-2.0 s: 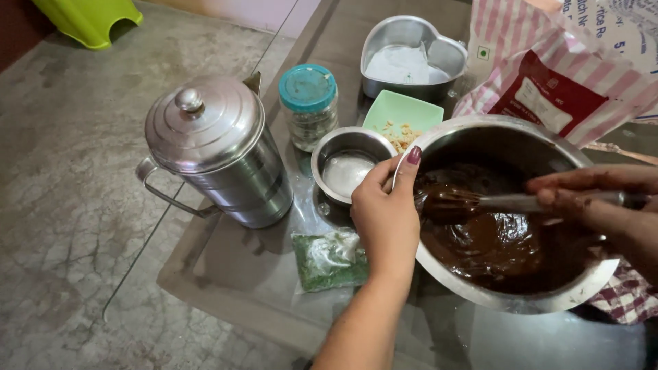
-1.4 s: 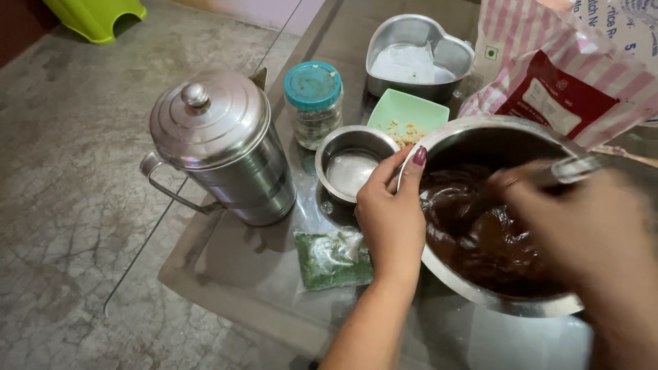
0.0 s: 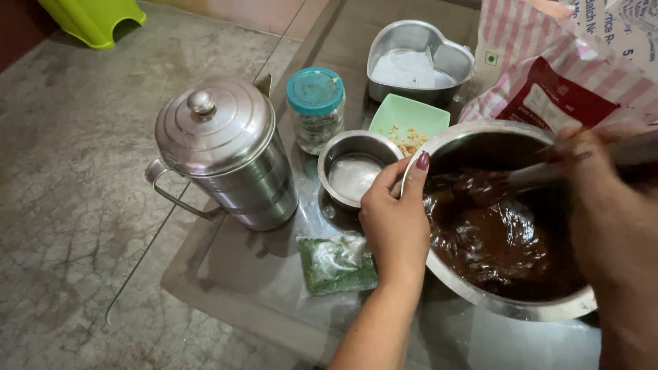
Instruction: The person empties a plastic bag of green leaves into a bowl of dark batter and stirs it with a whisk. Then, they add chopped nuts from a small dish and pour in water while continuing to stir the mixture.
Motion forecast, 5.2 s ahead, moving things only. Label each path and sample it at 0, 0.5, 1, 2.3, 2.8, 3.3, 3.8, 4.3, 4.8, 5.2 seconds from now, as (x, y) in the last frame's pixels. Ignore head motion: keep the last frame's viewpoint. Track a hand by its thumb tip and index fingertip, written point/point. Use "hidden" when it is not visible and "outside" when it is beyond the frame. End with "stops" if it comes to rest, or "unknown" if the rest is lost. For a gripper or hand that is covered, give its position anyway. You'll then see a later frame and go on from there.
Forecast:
large steel pot of dark batter: (517, 221) (519, 215) (520, 219) (523, 222) (527, 230) (526, 224) stops
steel whisk: (537, 175) (545, 170) (539, 179) (522, 216) (564, 189) (524, 230) (572, 188) (504, 206) (583, 191) (518, 200)
left hand: (421, 161)/(417, 162) (424, 163)/(414, 163) (424, 163)/(420, 162) (427, 167)/(420, 155) (436, 171)/(426, 157) (433, 167)/(420, 152) (441, 167)/(425, 148) stops
right hand: (574, 124)/(553, 142) (529, 176)/(560, 205) (541, 165)/(517, 164) (494, 217)/(481, 223) (555, 183)/(559, 184) (503, 229)/(493, 238) (564, 183)/(566, 192) (487, 204)/(469, 212) (560, 169)/(550, 171) (498, 184)/(475, 193)

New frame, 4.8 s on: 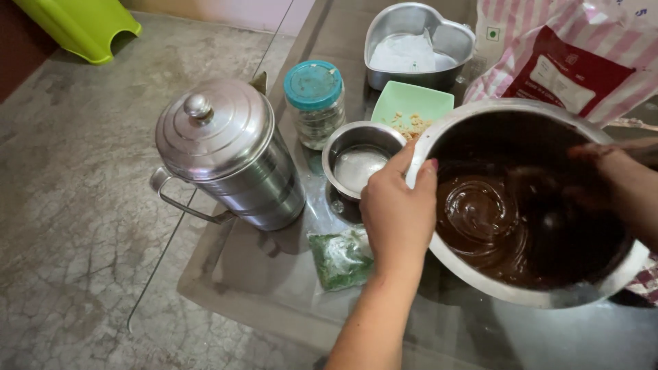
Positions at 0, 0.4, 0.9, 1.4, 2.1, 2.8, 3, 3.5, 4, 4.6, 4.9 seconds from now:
large steel pot of dark batter: (529, 203) (532, 206) (527, 205) (524, 201) (524, 201) (527, 202) (533, 214) (529, 206) (538, 210) (536, 215) (525, 230)
steel whisk: (591, 170) (523, 185) (561, 179) (533, 185) (559, 161) (567, 161) (544, 173) (583, 221) (508, 181) (568, 166) (535, 207)
right hand: (565, 149)/(556, 152) (501, 169)/(479, 181) (540, 177)/(525, 190) (538, 181)/(523, 186) (561, 143)/(532, 158) (579, 127)/(552, 139) (530, 158)/(518, 153) (578, 213)/(565, 220) (490, 170)/(477, 175) (566, 155)/(544, 159) (515, 202)/(494, 219)

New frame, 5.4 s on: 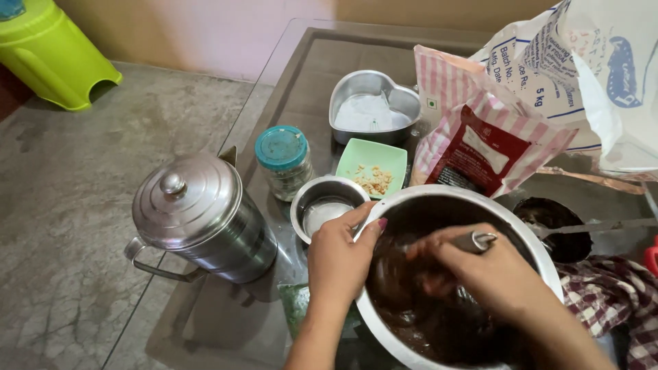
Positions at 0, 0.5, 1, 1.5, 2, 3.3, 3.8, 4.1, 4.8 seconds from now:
large steel pot of dark batter: (458, 280) (451, 262) (451, 265) (453, 260) (462, 264) stops
steel whisk: (447, 252) (514, 217) (487, 227) (454, 241) (463, 239) (454, 239) stops
small steel bowl of water: (330, 211) (330, 211) (330, 211) (330, 211) (330, 211) (335, 215) (331, 191) (328, 187) (351, 172)
left hand: (382, 219)/(373, 200) (371, 215)/(359, 198) (371, 215)/(358, 198) (372, 211)/(360, 198) (357, 211)/(351, 206) (321, 231)/(302, 219) (310, 222)/(293, 193) (309, 216)/(281, 184) (328, 210)/(295, 163)
right hand: (428, 241)/(416, 252) (511, 201)/(488, 210) (484, 215)/(469, 219) (452, 228)/(454, 230) (448, 230)/(475, 236) (444, 233)/(455, 235) stops

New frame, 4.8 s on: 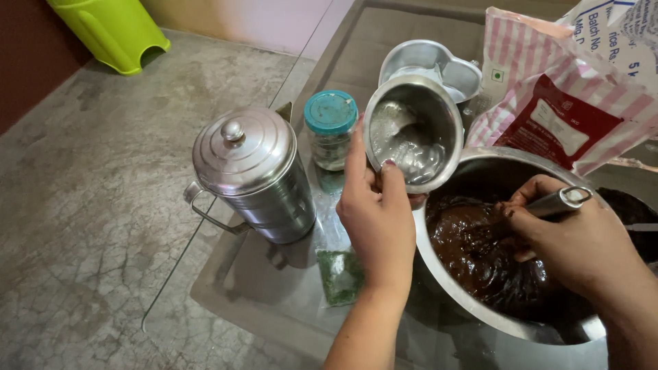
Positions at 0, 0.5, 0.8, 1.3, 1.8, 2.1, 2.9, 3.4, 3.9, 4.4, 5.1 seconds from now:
large steel pot of dark batter: (519, 247) (519, 247) (519, 247) (519, 247) (519, 247) (519, 247) (519, 247) (526, 237) (528, 234) (525, 238) (519, 238)
steel whisk: (519, 217) (518, 217) (518, 217) (518, 219) (519, 219) (520, 218) (525, 220) (551, 182) (562, 204) (572, 250) (511, 176)
small steel bowl of water: (413, 135) (426, 135) (431, 136) (417, 136) (376, 160) (383, 178) stops
left hand: (390, 170)/(360, 117) (403, 169)/(385, 112) (409, 173)/(395, 112) (393, 174)/(366, 124) (368, 184)/(334, 161) (375, 194)/(342, 175) (390, 195)/(348, 175) (449, 187)/(432, 156) (446, 184)/(432, 163) (450, 184)/(439, 163) (449, 182)/(440, 160)
right hand: (510, 212)/(514, 216) (511, 216)/(516, 217) (511, 215)/(516, 217) (509, 214)/(514, 217) (511, 216)/(516, 219) (511, 216)/(519, 220) (511, 213)/(518, 225) (527, 177)/(517, 181) (546, 217)/(552, 213) (543, 259)/(545, 256) (497, 187)/(497, 184)

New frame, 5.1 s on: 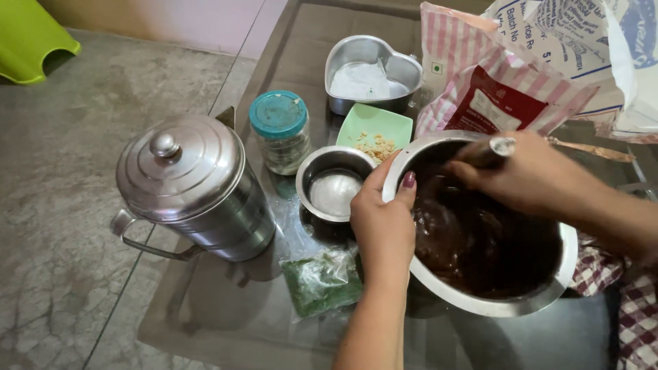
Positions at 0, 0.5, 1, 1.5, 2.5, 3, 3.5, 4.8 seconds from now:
large steel pot of dark batter: (480, 223) (487, 221) (492, 226) (492, 231) (486, 229) (485, 226) (486, 224) (508, 228)
steel whisk: (468, 164) (468, 160) (472, 157) (470, 175) (485, 231) (518, 246) (462, 217) (492, 289)
left hand: (413, 177)/(401, 155) (417, 175)/(404, 153) (419, 176)/(407, 155) (415, 178)/(404, 159) (413, 176)/(403, 157) (421, 177)/(407, 157) (423, 173)/(416, 160) (456, 182)/(440, 168)
right hand: (457, 177)/(456, 173) (458, 172)/(459, 174) (452, 162)/(455, 164) (447, 185)/(446, 185) (466, 242)/(451, 236) (549, 262)/(501, 245) (526, 235)/(452, 199) (522, 279)/(477, 249)

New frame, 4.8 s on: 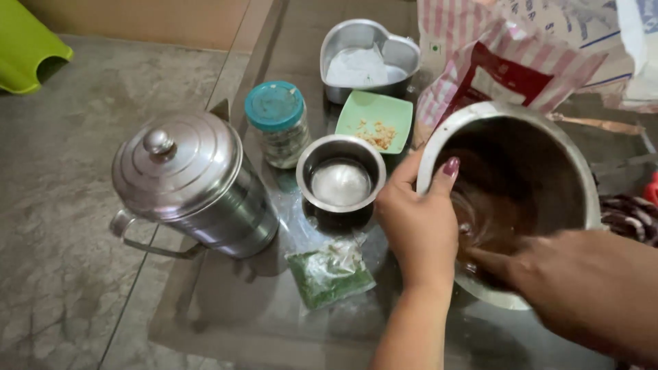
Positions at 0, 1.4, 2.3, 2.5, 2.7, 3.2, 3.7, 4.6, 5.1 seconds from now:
large steel pot of dark batter: (508, 205) (499, 197) (497, 194) (489, 192) (491, 191) (492, 189) (490, 192) (489, 192) (482, 193)
steel whisk: (493, 267) (495, 155) (498, 153) (507, 217) (471, 172) (498, 148) (494, 158) (495, 164) (506, 192)
left hand: (454, 160)/(437, 147) (445, 162)/(424, 149) (444, 158)/(426, 142) (436, 156)/(417, 142) (434, 157)/(418, 147) (435, 155)/(419, 145) (432, 156)/(416, 146) (431, 154)/(415, 145) (424, 155)/(409, 148)
right hand: (523, 255)/(477, 228) (519, 189)/(490, 151) (531, 170)/(498, 137) (541, 233)/(495, 203) (504, 200)/(465, 157) (509, 211)/(479, 164) (530, 180)/(491, 147) (553, 209)/(502, 162) (539, 218)/(503, 202)

